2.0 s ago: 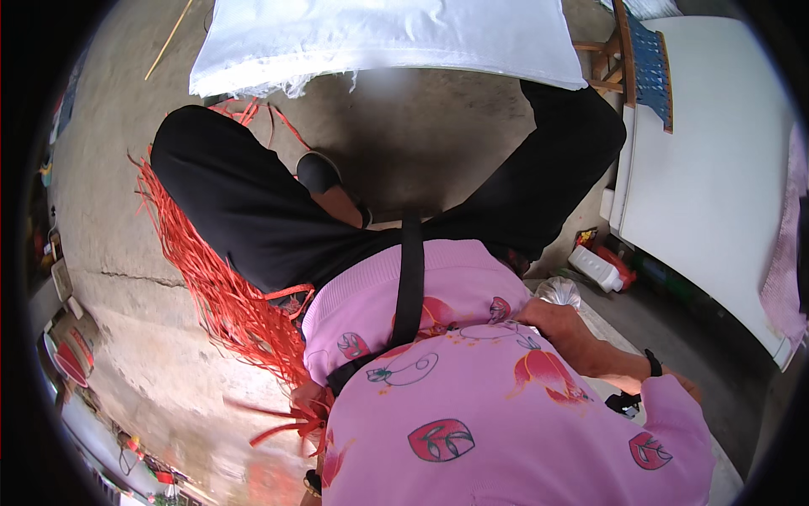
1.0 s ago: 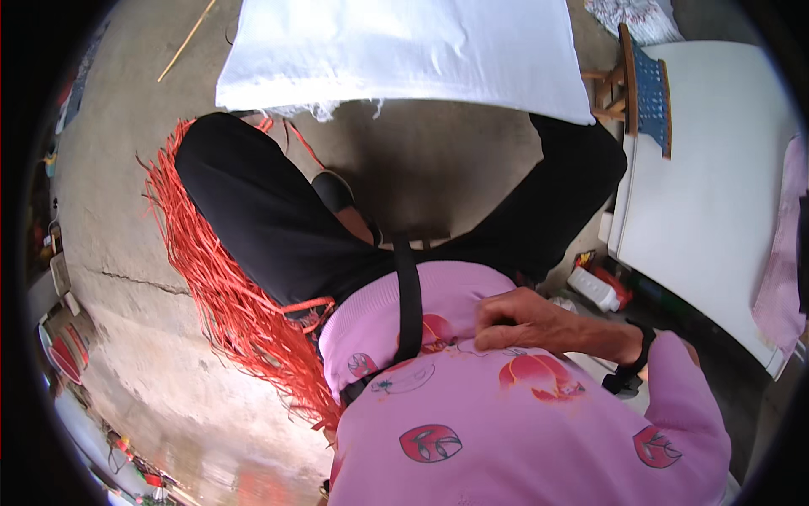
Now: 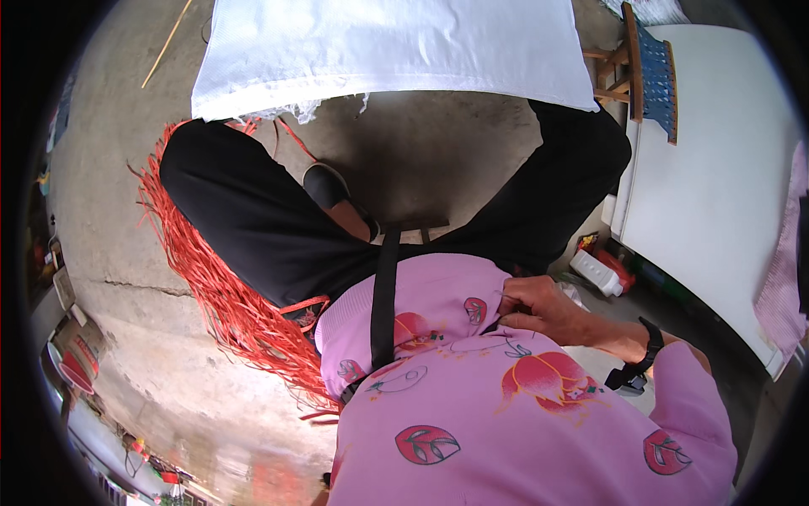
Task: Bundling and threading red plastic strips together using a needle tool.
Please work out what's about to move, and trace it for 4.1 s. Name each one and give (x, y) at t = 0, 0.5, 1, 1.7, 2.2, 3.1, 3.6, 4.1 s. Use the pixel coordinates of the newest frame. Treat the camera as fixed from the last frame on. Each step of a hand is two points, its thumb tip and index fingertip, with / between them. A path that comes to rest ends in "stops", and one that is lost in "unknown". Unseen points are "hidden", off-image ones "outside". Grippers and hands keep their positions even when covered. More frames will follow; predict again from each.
bundle of red plastic strips: (326, 412) (91, 184) hidden (537, 101) (476, 124) (413, 89) (401, 72) (413, 71)
long metal needle: (490, 326) (493, 16) (471, 40) (549, 26) (597, 23) (518, 16) (478, 17) (478, 24)
single red plastic strip: hidden hidden hidden hidden (531, 43) (508, 164) (430, 79) (437, 86)
left hand: (237, 338)/(246, 348) (103, 114)/(111, 84) unknown
right hand: (511, 325)/(512, 315) (507, 53)/(463, 66) (443, 66)/(427, 82) (674, 112)/(673, 98) (561, 33)/(558, 40) (508, 60)/(489, 70) (508, 29)/(502, 43) (505, 35)/(513, 53)

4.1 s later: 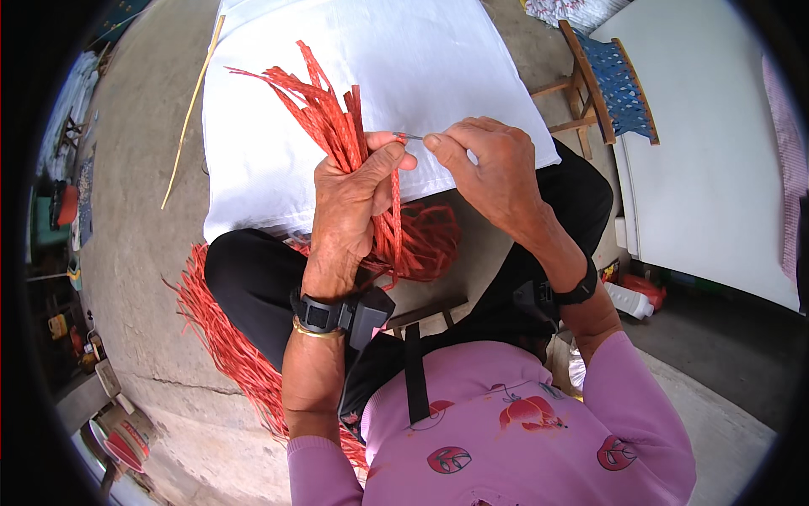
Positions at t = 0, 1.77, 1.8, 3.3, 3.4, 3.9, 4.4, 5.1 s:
bundle of red plastic strips: (373, 202) (408, 222) (405, 217) (415, 192) (416, 193) (426, 178) (422, 160) (404, 189)
long metal needle: (415, 137) (480, 169) (481, 170) hidden hidden (511, 92) (485, 69) (434, 108)
single red plastic strip: (396, 209) (446, 183) (475, 212) (502, 204) (503, 206) (503, 198) (521, 218) (491, 213)
white woven sack: (373, 82) (373, 82) (373, 82) (387, 88) (381, 87) (387, 74) (385, 63) (389, 76)
left hand: (402, 144)/(403, 140) (417, 161)/(426, 158) (406, 155)/(415, 153) (442, 163)/(434, 159) (441, 160)/(434, 162) (455, 138)/(440, 128) (447, 101)/(439, 102) (405, 127)/(398, 142)
right hand: (439, 139)/(454, 150) (475, 134)/(447, 151) (502, 130)/(468, 150) (505, 122)/(518, 129) (506, 123)/(519, 131) (515, 113)/(528, 108) (514, 105)/(521, 92) (470, 123)/(481, 130)

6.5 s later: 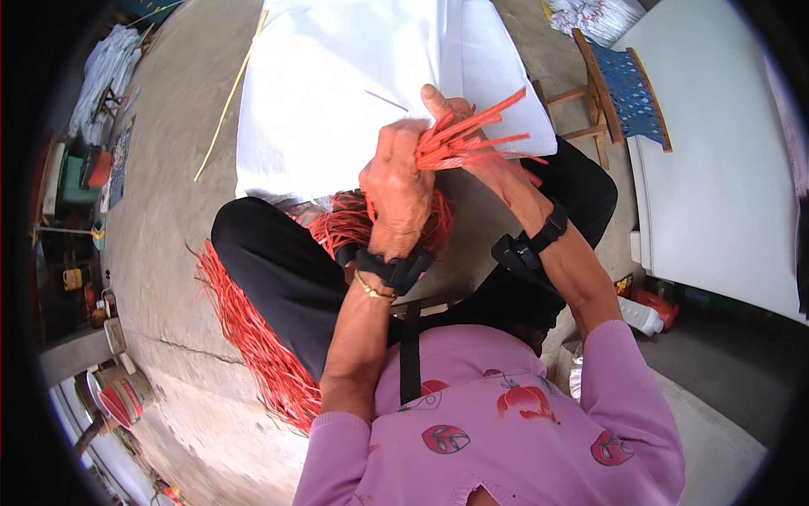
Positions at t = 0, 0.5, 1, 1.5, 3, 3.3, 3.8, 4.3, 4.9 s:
bundle of red plastic strips: (398, 177) (376, 174) (317, 186) (352, 171) (325, 176) (320, 161) (308, 182) (351, 155) (365, 158)
long metal needle: (392, 102) hidden hidden hidden (339, 99) (338, 100) (336, 102) hidden hidden
single red plastic strip: hidden (424, 177) (400, 171) (411, 181) (387, 159) (410, 155) (398, 152) (401, 140) (407, 146)
white woven sack: (367, 76) (357, 80) (359, 71) (359, 69) (356, 65) (354, 68) (356, 71) (351, 76) (349, 78)
left hand: (422, 139)/(421, 123) (410, 132)/(409, 123) (316, 145)/(298, 116) (363, 142)/(359, 116) (325, 143)/(318, 128) (336, 130)/(329, 124) (296, 140)/(292, 137) (374, 113)/(369, 103) (381, 115)/(376, 104)
right hand: (425, 96)/(443, 133) (419, 122)/(427, 130) (390, 114)/(430, 127) (401, 115)/(442, 137) (367, 99)/(391, 115) (369, 113)/(400, 112) (360, 102)/(398, 102) (369, 109)/(376, 110) (378, 84)/(390, 87)

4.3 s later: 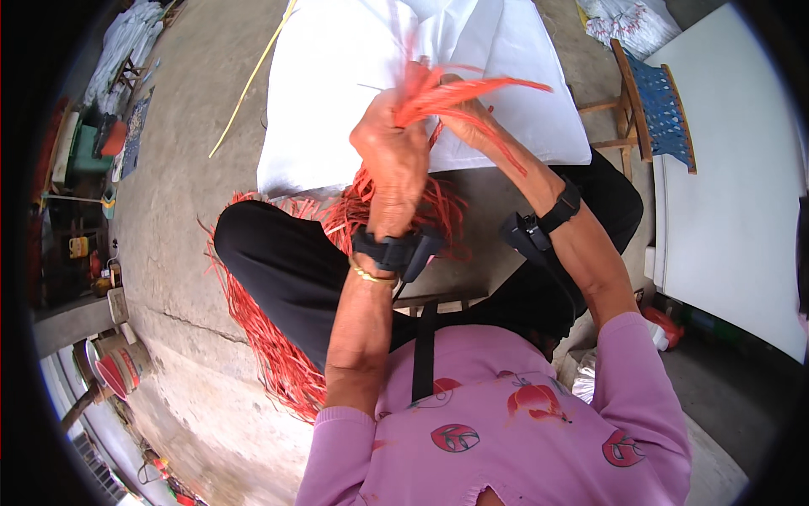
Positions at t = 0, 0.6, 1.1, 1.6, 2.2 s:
bundle of red plastic strips: (386, 145) (398, 149) (370, 158) (382, 164) (389, 151)
single red plastic strip: (436, 134) (442, 141) (461, 161) (440, 152) (475, 159)
white woven sack: (392, 63) (388, 64) (386, 64) (410, 59) (403, 58)
left hand: (413, 104)/(409, 93) (418, 107)/(414, 95) (371, 115)/(363, 100) (411, 108)/(395, 91) (400, 109)/(395, 104)
right hand: (407, 99)/(413, 101) (419, 75)/(429, 78) (429, 90)/(468, 94) (415, 90)/(457, 93) (446, 79)/(475, 76)

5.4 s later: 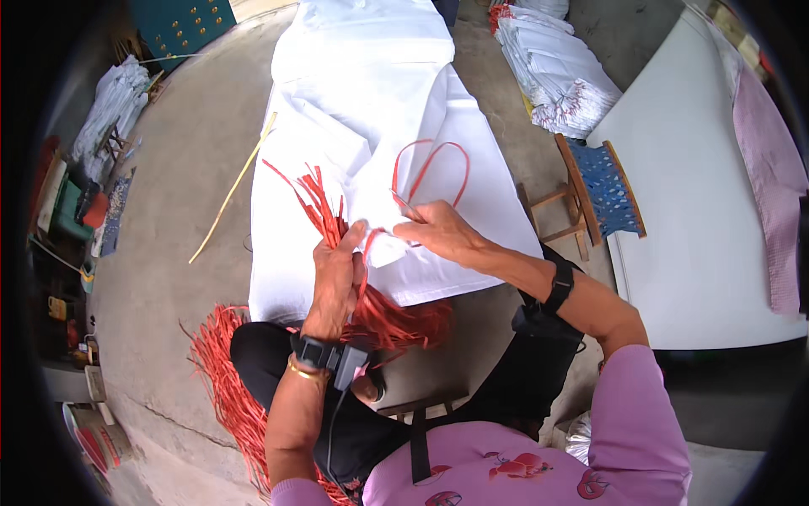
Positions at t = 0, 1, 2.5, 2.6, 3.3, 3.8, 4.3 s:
bundle of red plastic strips: (351, 272) (365, 242) (348, 281) (350, 282) (342, 272) (354, 287) (364, 283)
long metal needle: hidden hidden (391, 228) (388, 235) (371, 290) (471, 238) (408, 296)
single red plastic strip: hidden hidden hidden hidden hidden (462, 304) (383, 277)
left hand: (366, 224)/(367, 232) (398, 231)/(399, 220) (354, 218)/(369, 226) (352, 218)/(368, 226) (336, 216)/(350, 219) (365, 228)/(379, 235) (376, 232)/(387, 229)
right hand: (406, 229)/(422, 241) (415, 200)/(425, 210) (389, 253)/(388, 257) (385, 261)/(384, 264) (378, 311)/(390, 310) (463, 262)/(467, 275) (408, 312)/(423, 318)

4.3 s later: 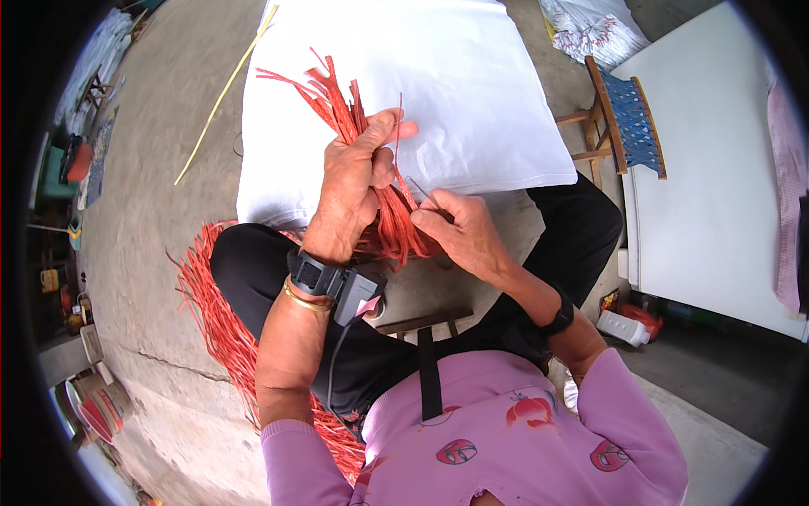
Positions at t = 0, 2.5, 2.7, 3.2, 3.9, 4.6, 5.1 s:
bundle of red plastic strips: (375, 177) (364, 184) (382, 185) (421, 193) (447, 185) (448, 175) (487, 174)
long metal needle: (426, 195) hidden (487, 178) (496, 144) (501, 134) (508, 122) (520, 106)
single red plastic strip: (398, 171) (505, 201) (484, 230) (513, 209) (518, 217) (517, 215) (522, 211)
white woven sack: (404, 82) (404, 82) (407, 108) (373, 103) (383, 94) (377, 86) (385, 86)
left hand: (395, 116)/(406, 117) (396, 122)/(401, 121) (424, 148)/(422, 142) (456, 176)/(449, 163) (475, 167)/(468, 152) (465, 152)/(464, 134) (508, 160)/(521, 126)
right hand: (425, 213)/(441, 222) (533, 128)/(523, 153) (518, 174)/(536, 178) (515, 148)/(532, 150) (514, 157)/(521, 154) (523, 138)/(533, 139) (540, 133)/(552, 129)

